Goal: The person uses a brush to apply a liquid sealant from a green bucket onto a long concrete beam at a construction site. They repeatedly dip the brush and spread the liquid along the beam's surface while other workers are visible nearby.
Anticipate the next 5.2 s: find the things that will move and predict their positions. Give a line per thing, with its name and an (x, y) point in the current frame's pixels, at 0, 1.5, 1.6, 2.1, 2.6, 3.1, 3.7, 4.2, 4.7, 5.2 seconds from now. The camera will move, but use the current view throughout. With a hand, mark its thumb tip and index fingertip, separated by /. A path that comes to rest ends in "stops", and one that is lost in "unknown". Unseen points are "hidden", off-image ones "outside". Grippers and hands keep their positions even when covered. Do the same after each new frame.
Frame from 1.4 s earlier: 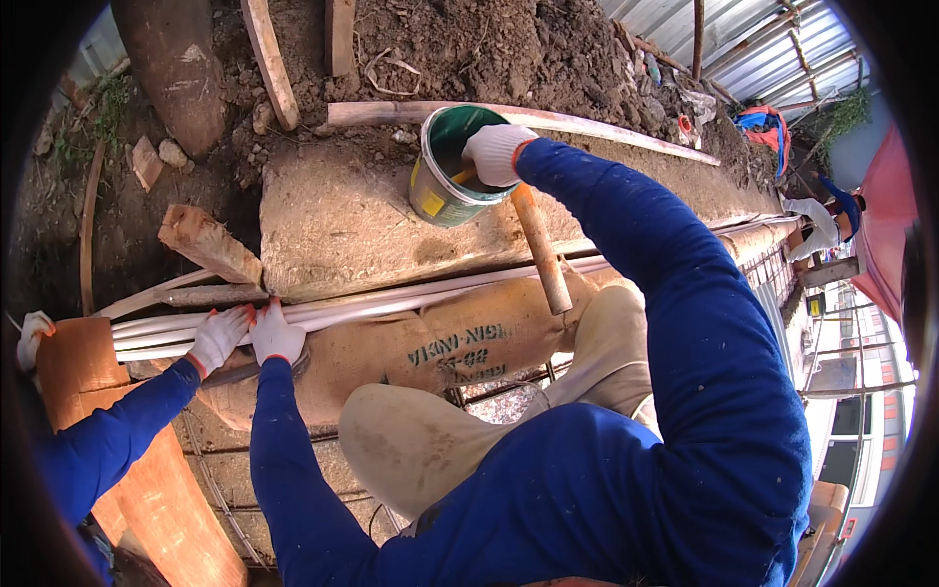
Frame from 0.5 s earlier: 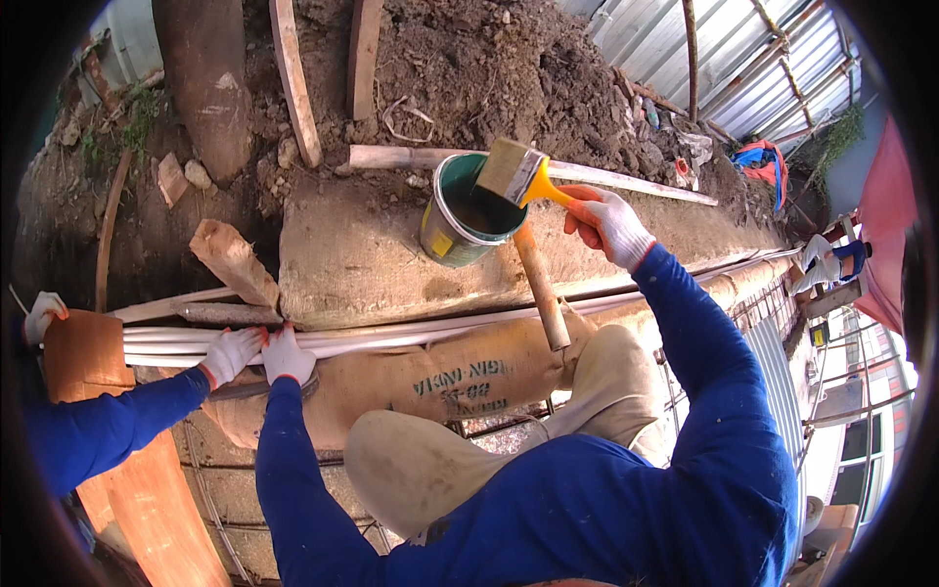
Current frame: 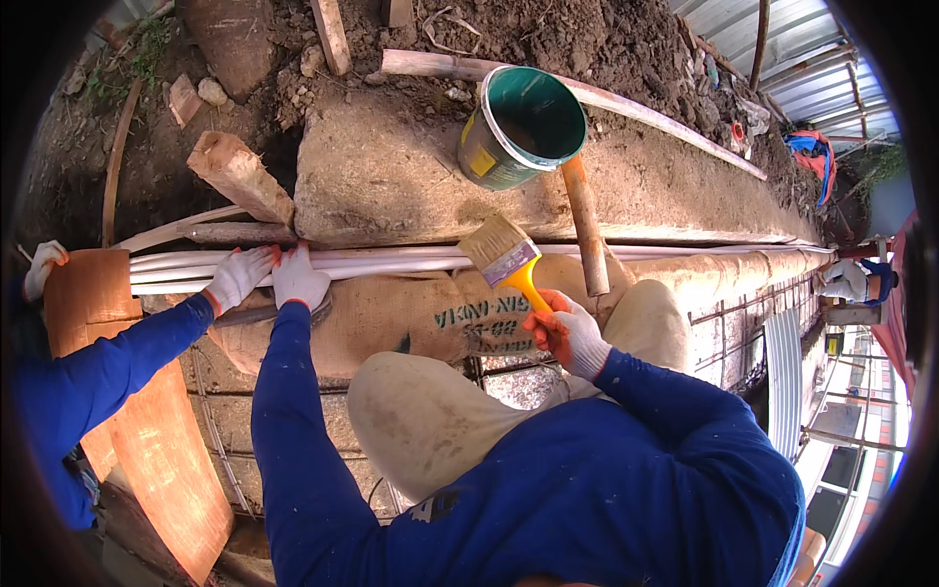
yellow-handled paintbrush: (512, 266) (514, 259) (559, 259) (408, 265) (458, 255) (531, 257) (438, 274) (576, 93) (546, 98) (516, 136)
right hand: (540, 310)/(530, 295) (527, 290)/(524, 276) (557, 289)/(557, 279) (426, 303)/(417, 295) (446, 282)/(445, 278) (536, 277)/(537, 276) (465, 306)/(453, 296) (638, 133)/(612, 103) (605, 97)/(583, 90) (532, 127)/(529, 117)

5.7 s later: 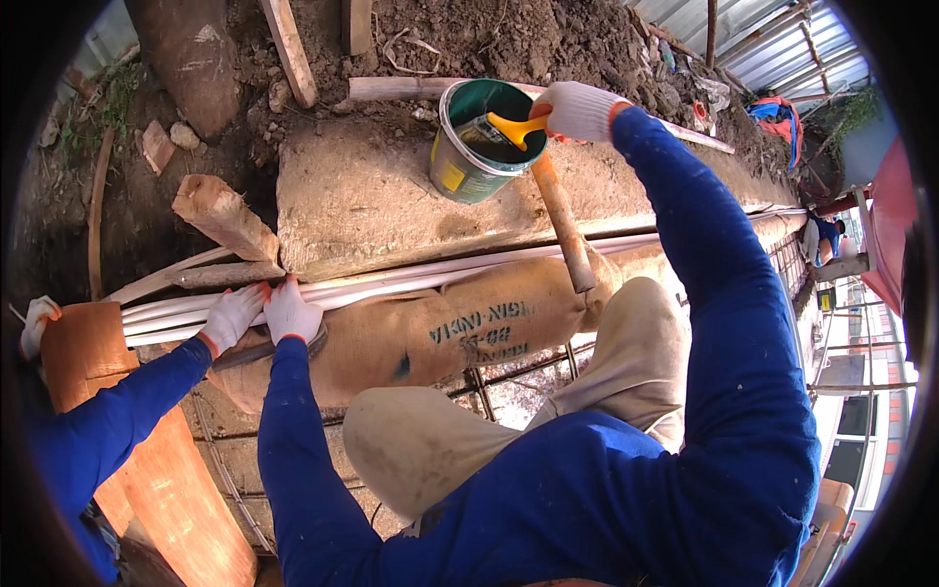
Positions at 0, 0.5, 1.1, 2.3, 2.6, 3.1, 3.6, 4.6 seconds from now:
yellow-handled paintbrush: (502, 129) (525, 130) (502, 248) (441, 276) (443, 270) (532, 251) (541, 264) (523, 264)
left hand: (307, 302)/(292, 276) (305, 301)/(291, 276) (306, 305)/(290, 279) (304, 309)/(288, 280) (305, 305)/(288, 276) (306, 305)/(289, 276) (303, 304)/(287, 272) (317, 377)/(290, 349)
right hand: (552, 128)/(536, 126) (566, 150)/(554, 149) (532, 297)/(519, 291) (447, 287)/(448, 286) (460, 280)/(457, 278) (517, 262)/(524, 257) (529, 281)/(535, 272) (533, 295)/(532, 279)

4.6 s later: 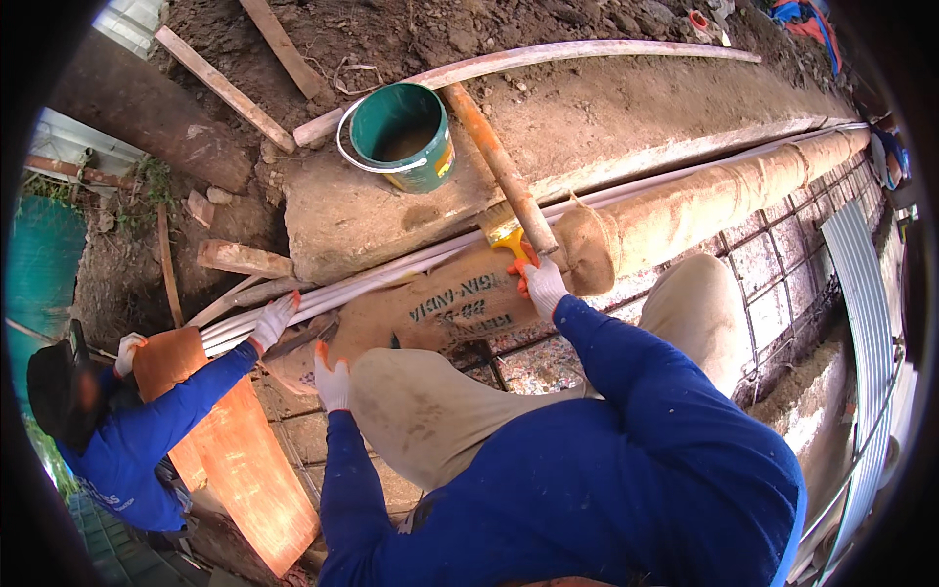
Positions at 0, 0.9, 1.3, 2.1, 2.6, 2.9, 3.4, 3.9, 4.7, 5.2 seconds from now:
green plastic bucket: (402, 138) (402, 138) (402, 138) (402, 138) (402, 138) (402, 138) (402, 138) (401, 138) (494, 167) (507, 169)
yellow-handled paintbrush: (506, 233) (564, 212) (534, 219) (526, 216) (634, 186) (528, 221) (635, 166) (663, 161) (544, 161) (494, 187)
left hand: (339, 362)/(317, 342) (346, 371)/(360, 366) (362, 377)/(372, 371) (366, 361)/(373, 356) (371, 347)/(374, 341) (368, 337)/(369, 329) (344, 271)/(336, 259) (360, 152)/(360, 154) (413, 169)/(421, 142) (436, 165)/(445, 139)
right hand: (519, 263)/(523, 246) (602, 247)/(583, 235) (546, 234)/(550, 241) (533, 231)/(532, 237) (618, 203)/(615, 205) (536, 232)/(533, 237) (638, 184)/(634, 190) (679, 192)/(671, 184) (614, 162)/(589, 152) (528, 182)/(518, 178)

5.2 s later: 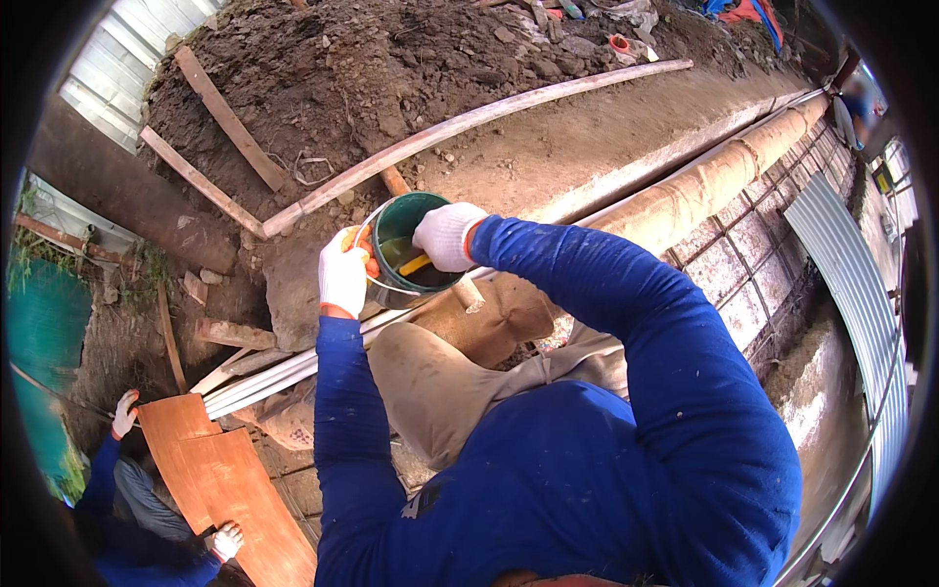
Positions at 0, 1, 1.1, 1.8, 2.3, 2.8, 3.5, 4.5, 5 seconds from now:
green plastic bucket: (411, 249) (382, 224) (382, 228) (378, 235) (371, 241) (370, 241) (370, 241) (370, 242) (367, 248)
yellow-handled paintbrush: (412, 263) (505, 188) (545, 191) (494, 258) (576, 207) (568, 217) (459, 290) (546, 233) (590, 213)
left hand: (364, 252)/(370, 229) (348, 257)/(331, 237) (347, 262)/(330, 244) (327, 267)/(318, 251) (323, 280)/(312, 263) (328, 283)/(318, 264) (324, 289)/(314, 274) stops
right hand: (439, 254)/(434, 251) (533, 221)/(526, 216) (561, 223)/(556, 217) (504, 269)/(500, 271) (567, 219)/(566, 226) (584, 222)/(578, 222) (473, 290)/(469, 298) (537, 243)/(539, 243) (600, 214)/(596, 220)

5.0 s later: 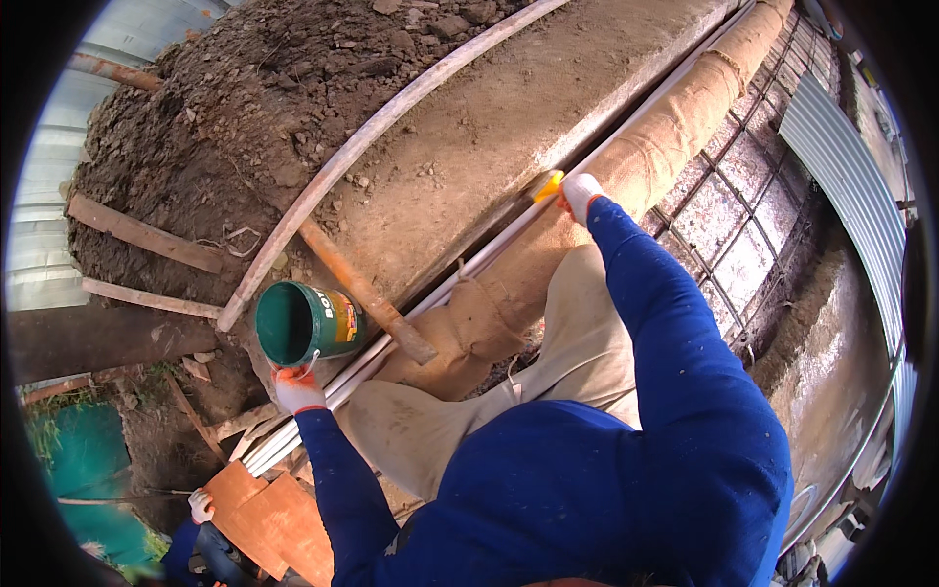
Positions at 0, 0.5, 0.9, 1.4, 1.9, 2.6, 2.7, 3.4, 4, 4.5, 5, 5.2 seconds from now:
green plastic bucket: (310, 323) (308, 324) (312, 321) (310, 325) (310, 313) (311, 317) (310, 320) (308, 317) (302, 313) (292, 307) (295, 290) (278, 314)
yellow-handled paintbrush: (547, 186) (435, 292) (503, 224) (519, 209) (577, 174) (455, 273) (479, 249) (545, 184) (501, 218) (571, 152) (621, 139) (544, 173)
left hand: (291, 367)/(280, 354) (292, 368)/(277, 351) (294, 368)/(281, 355) (294, 363)/(280, 346) (290, 365)/(276, 351) (293, 367)/(279, 354) (294, 366)/(280, 352) (287, 363)/(278, 357) (277, 348)/(267, 342) (256, 353)/(246, 351) (250, 334)/(244, 333) (240, 360)/(234, 360)
right hand: (560, 185)/(557, 193) (450, 285)/(450, 291) (517, 224)/(516, 230) (524, 215)/(527, 218) (571, 186)/(570, 185) (467, 276)/(464, 273) (486, 261)/(483, 255) (549, 196)/(548, 192) (517, 217)/(519, 230) (565, 173)/(566, 171) (616, 149)/(613, 147) (552, 183)/(551, 182)

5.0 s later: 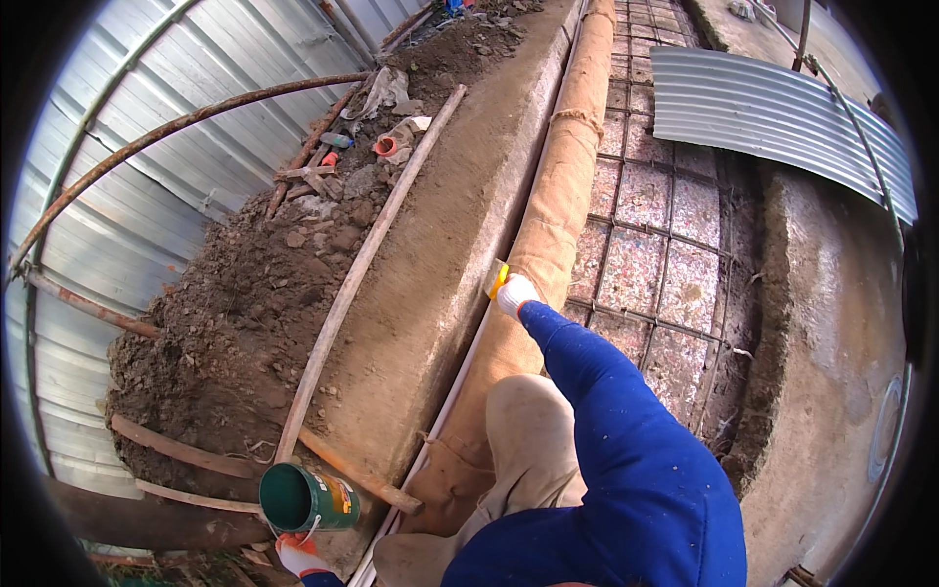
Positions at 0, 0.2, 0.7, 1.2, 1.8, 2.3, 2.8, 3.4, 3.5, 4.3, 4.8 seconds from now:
green plastic bucket: (308, 499) (299, 517) (311, 478) (351, 456) (314, 440) (324, 434) stops
yellow-handled paintbrush: (497, 279) (452, 346) (460, 326) (427, 379) (429, 366) stops
left hand: (284, 535)/(279, 534) (279, 552)/(275, 553) (299, 522)/(286, 519) (329, 498)/(317, 494) (303, 477)/(293, 477) (313, 468)/(308, 466) (314, 471)/(309, 470) stops
right hand: (497, 290)/(496, 289) (460, 350)/(462, 348) (478, 348)/(466, 332) (438, 406)/(428, 397) stops

